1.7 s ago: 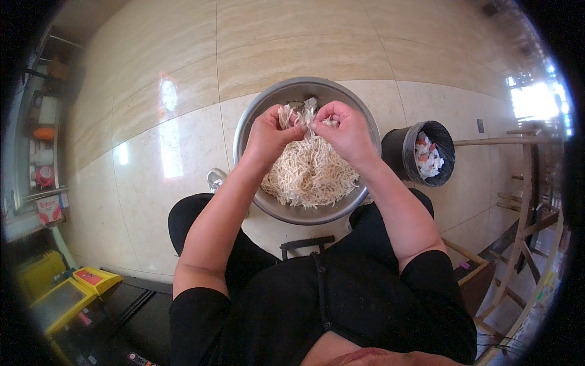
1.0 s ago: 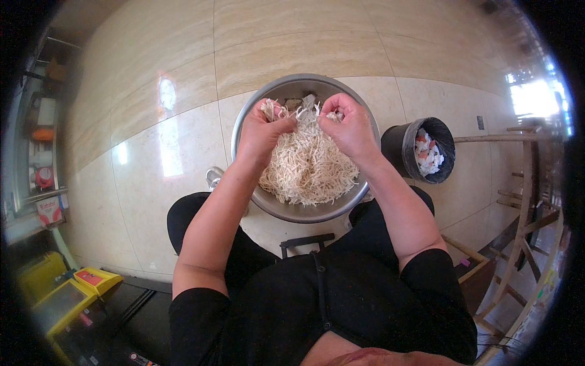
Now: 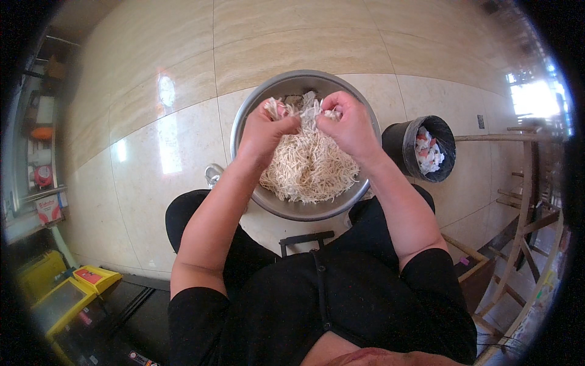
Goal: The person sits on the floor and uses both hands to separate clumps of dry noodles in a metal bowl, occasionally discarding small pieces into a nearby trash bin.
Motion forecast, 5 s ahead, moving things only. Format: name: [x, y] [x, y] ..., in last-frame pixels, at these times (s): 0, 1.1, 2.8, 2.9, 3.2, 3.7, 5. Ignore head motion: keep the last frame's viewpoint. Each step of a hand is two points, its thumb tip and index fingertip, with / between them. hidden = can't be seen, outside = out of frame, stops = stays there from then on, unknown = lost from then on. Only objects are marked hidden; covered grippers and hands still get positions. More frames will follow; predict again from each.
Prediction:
pale stringy noodle clump: [298, 111] [297, 111] [303, 116] [303, 116] [304, 115] [304, 116] [311, 120]
left hand: [299, 121]/[287, 114] [303, 122]/[288, 112] [302, 120]/[295, 112] [302, 120]/[295, 112] [303, 120]/[293, 112] [307, 124]/[296, 114] [310, 128]/[311, 117]
right hand: [319, 118]/[324, 111] [319, 115]/[324, 106] [315, 121]/[316, 120] [315, 121]/[316, 120] [318, 120]/[320, 120] stops

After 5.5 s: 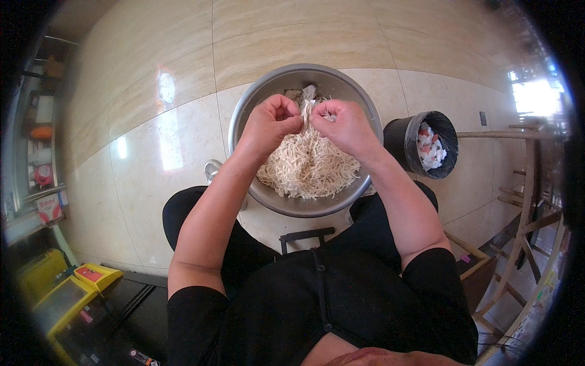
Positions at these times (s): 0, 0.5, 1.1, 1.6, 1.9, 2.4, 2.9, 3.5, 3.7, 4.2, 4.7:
pale stringy noodle clump: [307, 113] [309, 111] [308, 113] [308, 110] [315, 101] [308, 106] [307, 104] [305, 109] stops
left hand: [300, 120]/[295, 114] [305, 118]/[301, 112] [303, 120]/[302, 115] [305, 119]/[296, 107] [293, 108]/[281, 99] [301, 114]/[290, 101] [301, 112]/[286, 101] [306, 121]/[291, 105] [298, 115]/[284, 101] [301, 118]/[288, 106] [302, 117]/[292, 106]
right hand: [314, 118]/[315, 120] [313, 115]/[314, 118] [312, 117]/[312, 119] [312, 117]/[312, 118] [324, 107]/[322, 111] [317, 111]/[316, 115] [317, 109]/[316, 112] [314, 113]/[314, 117] [318, 109]/[316, 114] [314, 115]/[314, 120] [313, 114]/[313, 116]

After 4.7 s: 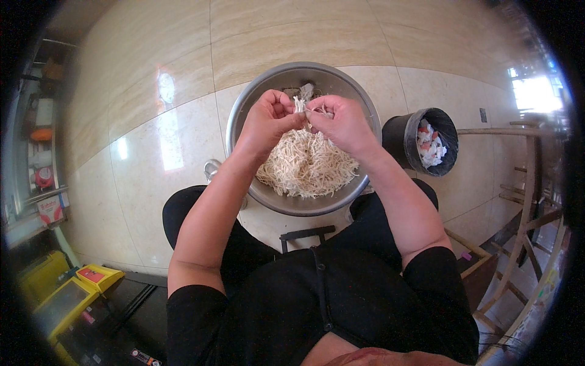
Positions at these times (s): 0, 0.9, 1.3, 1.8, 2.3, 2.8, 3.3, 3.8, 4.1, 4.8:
right hand: [311, 113]/[310, 114] [313, 116]/[314, 117] [314, 115]/[314, 114] [313, 114]/[313, 118] [320, 106]/[319, 108] [310, 117]/[311, 121] [312, 120]/[312, 118] [313, 112]/[310, 112] [316, 110]/[313, 110] [318, 109]/[315, 111]

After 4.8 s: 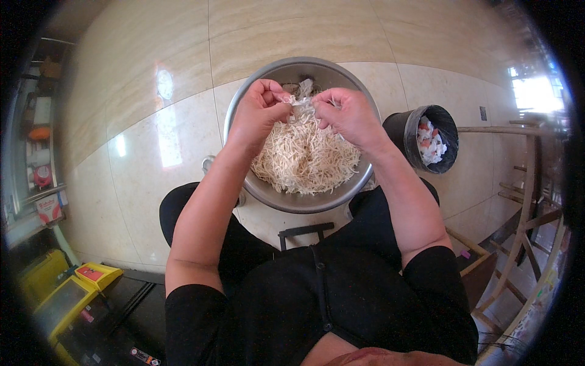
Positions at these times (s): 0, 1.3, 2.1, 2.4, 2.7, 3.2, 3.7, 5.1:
left hand: [291, 108]/[283, 92] [314, 118]/[305, 108] [307, 116]/[308, 107] [298, 109]/[300, 101] [281, 93]/[295, 93] [278, 109]/[309, 105] [264, 101]/[292, 104] [295, 112]/[294, 109]
right hand: [317, 104]/[314, 106] [346, 72]/[315, 90] [315, 112]/[310, 99] [314, 107]/[309, 95] [297, 105]/[288, 91] [302, 96]/[299, 86] [291, 108]/[287, 94] [306, 106]/[304, 99]

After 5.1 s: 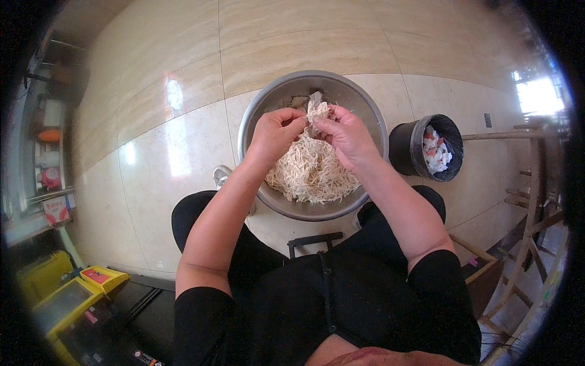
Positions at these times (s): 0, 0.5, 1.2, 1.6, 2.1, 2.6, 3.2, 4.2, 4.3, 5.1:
left hand: [306, 123]/[305, 120] [307, 120]/[305, 120] [304, 119]/[303, 116] [304, 117]/[301, 114] [308, 125]/[305, 122] [307, 124]/[301, 116] [301, 116]/[291, 106] [306, 121]/[295, 112] [304, 120]/[293, 111] [302, 118]/[289, 109]
right hand: [317, 117]/[315, 110] [316, 124]/[313, 115] [318, 122]/[317, 115] [320, 121]/[319, 113] [315, 123]/[312, 120] [315, 122]/[311, 120] [315, 121]/[312, 120] [315, 127]/[316, 128] stops

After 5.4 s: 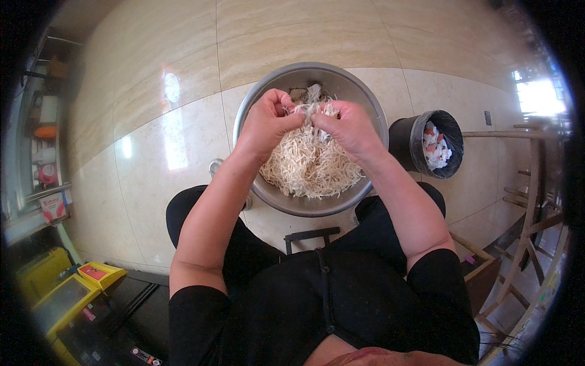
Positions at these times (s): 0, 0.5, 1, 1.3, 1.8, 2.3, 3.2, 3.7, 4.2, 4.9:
left hand: [303, 115]/[291, 106] [307, 117]/[298, 106] [307, 122]/[296, 109] [308, 121]/[298, 108] [306, 120]/[294, 108] [303, 114]/[290, 105] [302, 118]/[295, 106] [305, 117]/[309, 101] [310, 120]/[307, 109] [307, 121]/[302, 105]
right hand: [313, 118]/[312, 119] [316, 122]/[312, 108] [318, 117]/[315, 107] [318, 119]/[317, 111] [315, 120]/[314, 117] [317, 116]/[316, 115] [318, 115]/[318, 116] [322, 109]/[320, 105] [319, 121]/[312, 105] [321, 121]/[320, 109]

